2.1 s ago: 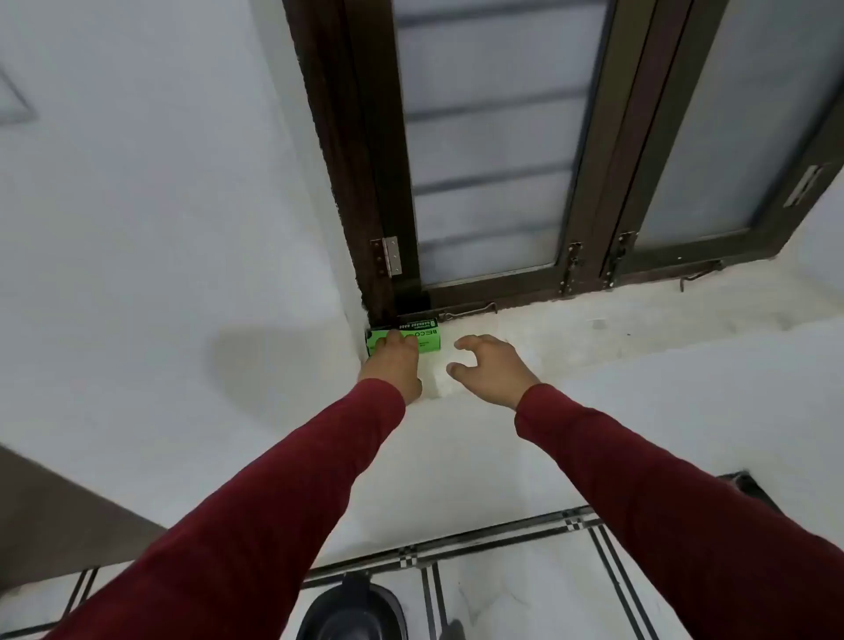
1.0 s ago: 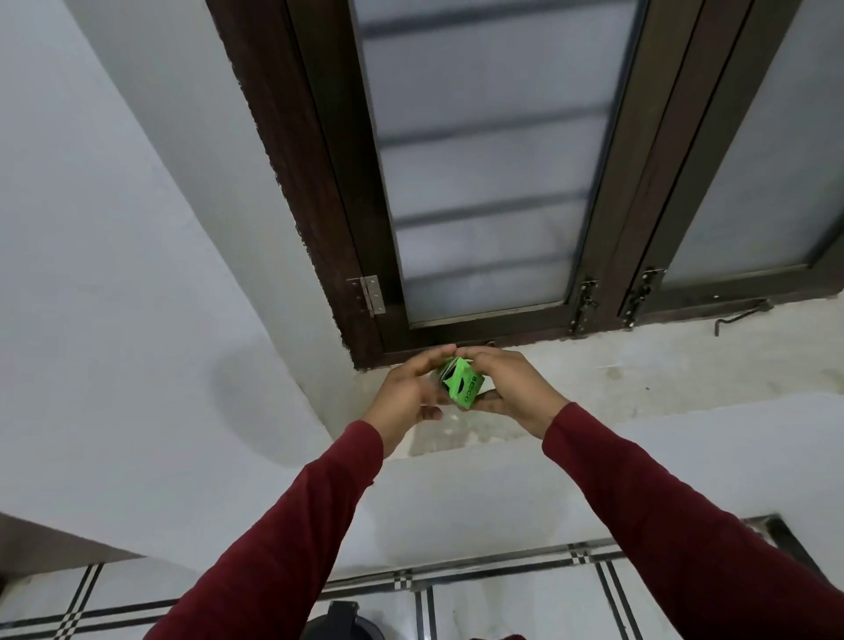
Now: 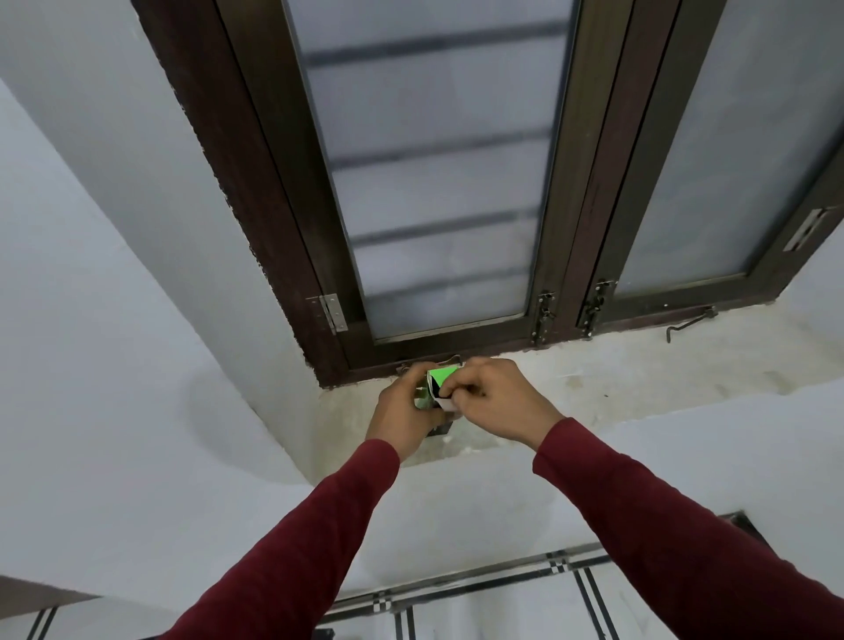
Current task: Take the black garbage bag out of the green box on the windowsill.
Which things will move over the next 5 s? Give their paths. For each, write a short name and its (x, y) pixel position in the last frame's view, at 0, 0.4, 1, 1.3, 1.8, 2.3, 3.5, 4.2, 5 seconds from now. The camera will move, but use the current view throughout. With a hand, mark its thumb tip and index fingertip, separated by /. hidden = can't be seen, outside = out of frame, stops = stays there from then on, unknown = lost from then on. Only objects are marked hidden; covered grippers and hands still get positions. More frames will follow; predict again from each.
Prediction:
green cardboard box: (439, 388) (444, 388) (472, 376) (520, 368) (444, 373) (393, 411) stops
roll of black garbage bags: hidden hidden hidden (534, 381) (525, 382) (469, 388) (442, 388) (440, 388) (443, 399)
left hand: (449, 413)/(442, 373) (454, 412)/(445, 368) (452, 395)/(460, 335) (481, 341)/(513, 322) (433, 394)/(427, 349) (458, 373)/(476, 385) (455, 398)/(460, 387) (463, 402)/(461, 385) (464, 401)/(466, 383)
right hand: (455, 389)/(443, 394) (463, 386)/(448, 381) (502, 368)/(484, 355) (534, 353)/(506, 361) (541, 365)/(526, 376) (494, 399)/(488, 380) (517, 392)/(484, 365) (515, 392)/(489, 367) (494, 387)/(510, 395)

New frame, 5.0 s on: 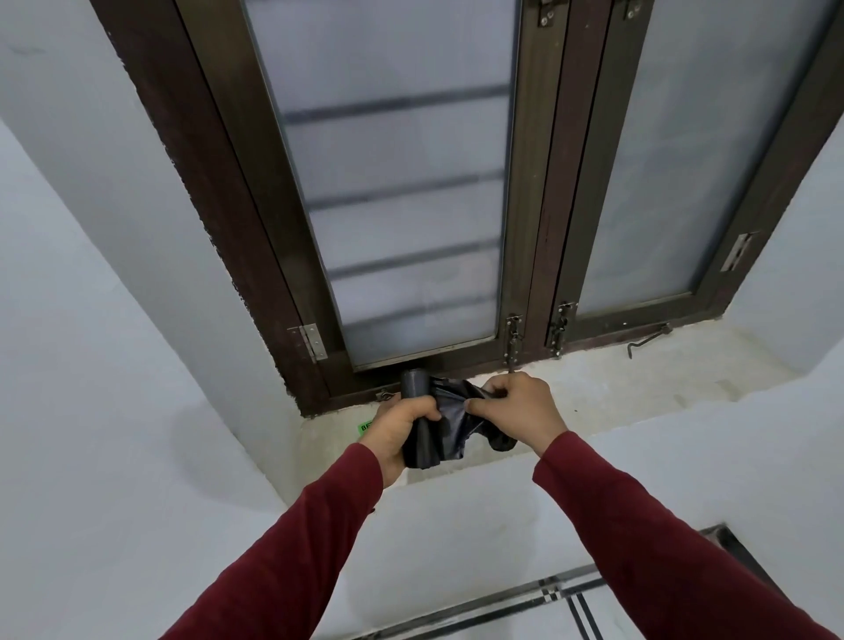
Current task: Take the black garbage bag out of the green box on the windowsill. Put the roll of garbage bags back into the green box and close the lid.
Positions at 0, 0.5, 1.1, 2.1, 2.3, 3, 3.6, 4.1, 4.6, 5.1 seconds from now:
roll of black garbage bags: (418, 418) (421, 424) (415, 419) (424, 421) (429, 423) (427, 425) (436, 420) (388, 406) (422, 411) (442, 410)
black garbage bag: (464, 418) (470, 423) (469, 425) (469, 429) (472, 432) (480, 429) (491, 443) (530, 424) (513, 380) (549, 391)
left hand: (437, 419)/(439, 403) (438, 426)/(437, 409) (437, 423)/(436, 406) (443, 419)/(448, 411) (450, 419)/(449, 415) (445, 419)/(454, 411) (452, 411)/(452, 396) (404, 397)/(403, 386) (425, 411)/(414, 384) (440, 411)/(429, 385)
right hand: (465, 405)/(480, 412) (467, 408)/(482, 417) (486, 416)/(454, 415) (457, 407)/(474, 394) (458, 412)/(474, 410) (457, 406)/(464, 407) (465, 432)/(471, 427) (524, 400)/(519, 401) (524, 389)/(510, 369) (517, 415)/(494, 402)

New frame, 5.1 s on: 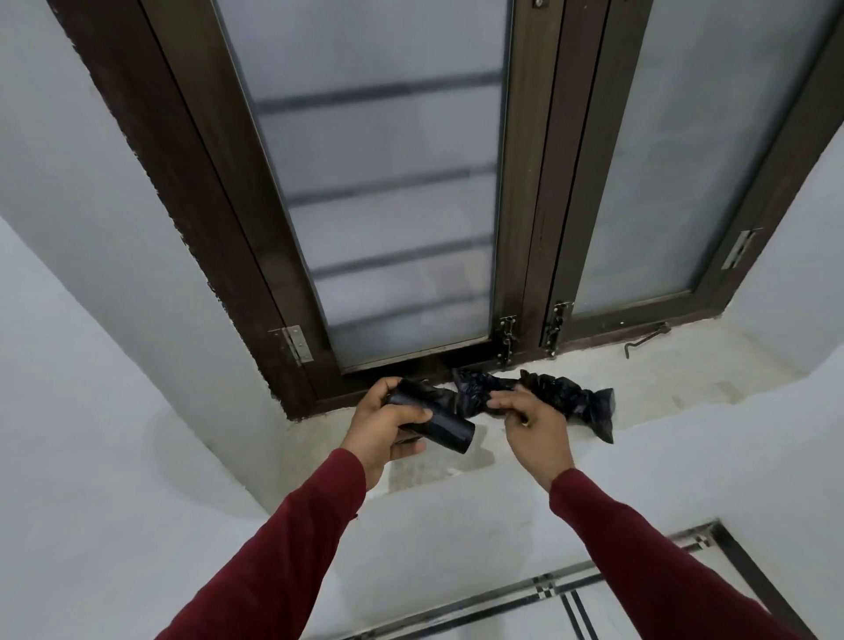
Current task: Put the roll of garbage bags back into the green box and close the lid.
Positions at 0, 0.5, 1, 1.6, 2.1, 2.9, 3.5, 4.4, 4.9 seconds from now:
green cardboard box: (353, 437) (353, 437) (353, 437) (425, 422) (382, 430) (360, 444) (361, 448) (363, 445) (359, 435)
roll of black garbage bags: (433, 416) (451, 415) (454, 404) (478, 393) (447, 374) (369, 393) (361, 397) (362, 408) (357, 411)
left hand: (430, 417)/(418, 389) (447, 415)/(433, 398) (446, 410)/(425, 395) (434, 396)/(428, 405) (415, 398)/(405, 373) (371, 424)/(356, 403) (366, 423)/(352, 414) (367, 428)/(340, 411) (365, 447)/(356, 390)
right hand: (511, 420)/(487, 406) (466, 410)/(451, 401) (458, 369)/(451, 388) (476, 398)/(476, 378) (459, 380)/(446, 358) (381, 383)/(368, 378) (374, 380)/(360, 374) (353, 408)/(351, 386) (382, 395)/(376, 372)

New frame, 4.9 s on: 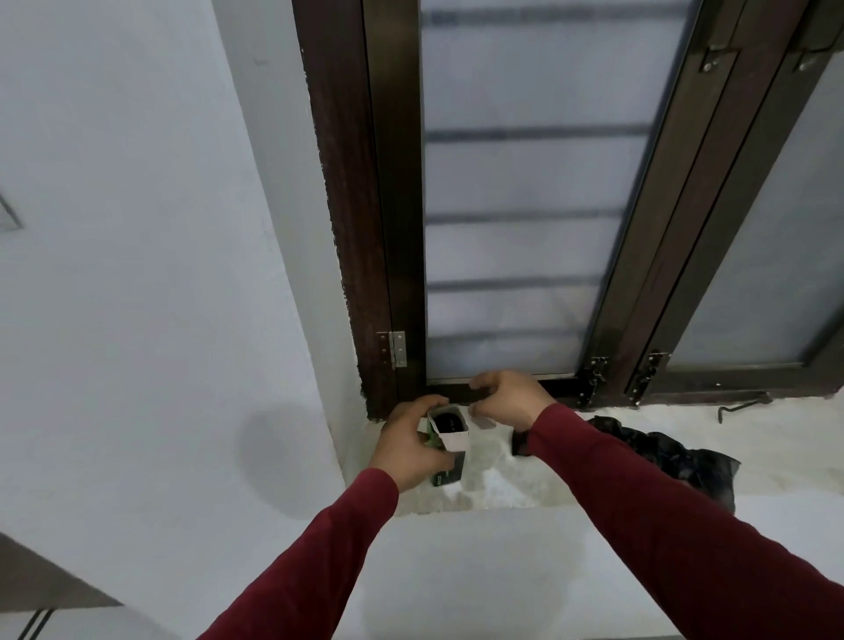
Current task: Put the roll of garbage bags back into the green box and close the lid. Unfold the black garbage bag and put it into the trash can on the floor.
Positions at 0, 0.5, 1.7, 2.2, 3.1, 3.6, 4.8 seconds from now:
green cardboard box: (448, 446) (444, 452) (443, 452) (446, 442) (399, 461) stops
black garbage bag: (633, 446) (633, 446) (633, 446) (633, 446) (638, 447) (569, 450) outside
left hand: (453, 459)/(449, 402) (439, 423)/(440, 415) (447, 435)/(438, 417) (418, 409)/(410, 421) (467, 455)/(473, 460) (545, 441)/(528, 425) outside
right hand: (474, 412)/(468, 389) (453, 400)/(447, 401) (447, 415)/(435, 414) (459, 448)/(474, 439) (535, 468)/(537, 440) (566, 418)/(533, 424) outside

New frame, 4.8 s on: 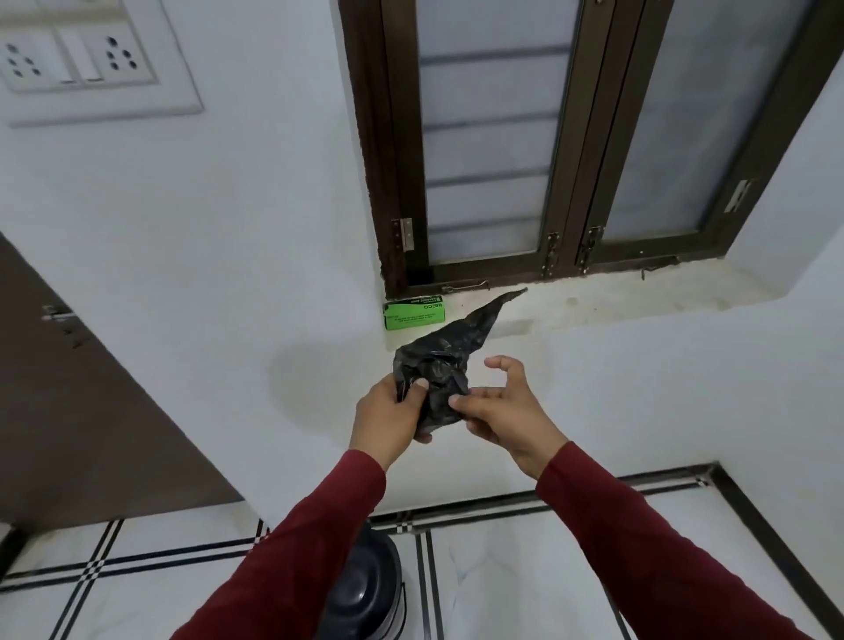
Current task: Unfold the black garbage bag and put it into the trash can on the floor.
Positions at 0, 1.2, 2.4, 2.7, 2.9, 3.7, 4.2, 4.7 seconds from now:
black garbage bag: (439, 367) outside outside outside outside outside outside outside
left hand: (422, 376)/(425, 383) outside outside outside outside outside outside outside/(42, 623)
right hand: (452, 398)/(481, 366) (378, 639)/(345, 614) outside outside outside/(269, 588) outside outside outside/(213, 632)

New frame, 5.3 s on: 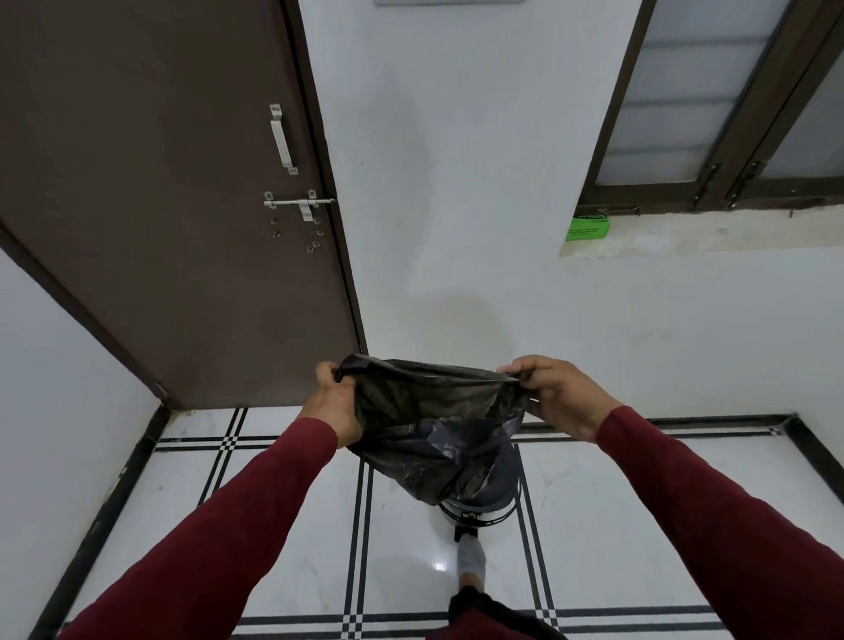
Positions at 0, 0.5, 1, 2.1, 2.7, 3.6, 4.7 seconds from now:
black garbage bag: (435, 426) (435, 401) (460, 404) (482, 442) (475, 464) (472, 453) (473, 455)
left hand: (355, 421)/(352, 390) (349, 396)/(368, 365) (374, 398)/(408, 370) (452, 459)/(453, 421) (454, 461)/(465, 436) (436, 445)/(439, 432) (442, 473)/(434, 464)
right hand: (522, 387)/(513, 376) (532, 381)/(499, 373) (519, 399)/(527, 370) (510, 449)/(514, 418) (485, 476)/(484, 465) (514, 453)/(509, 453) (513, 475)/(512, 471)

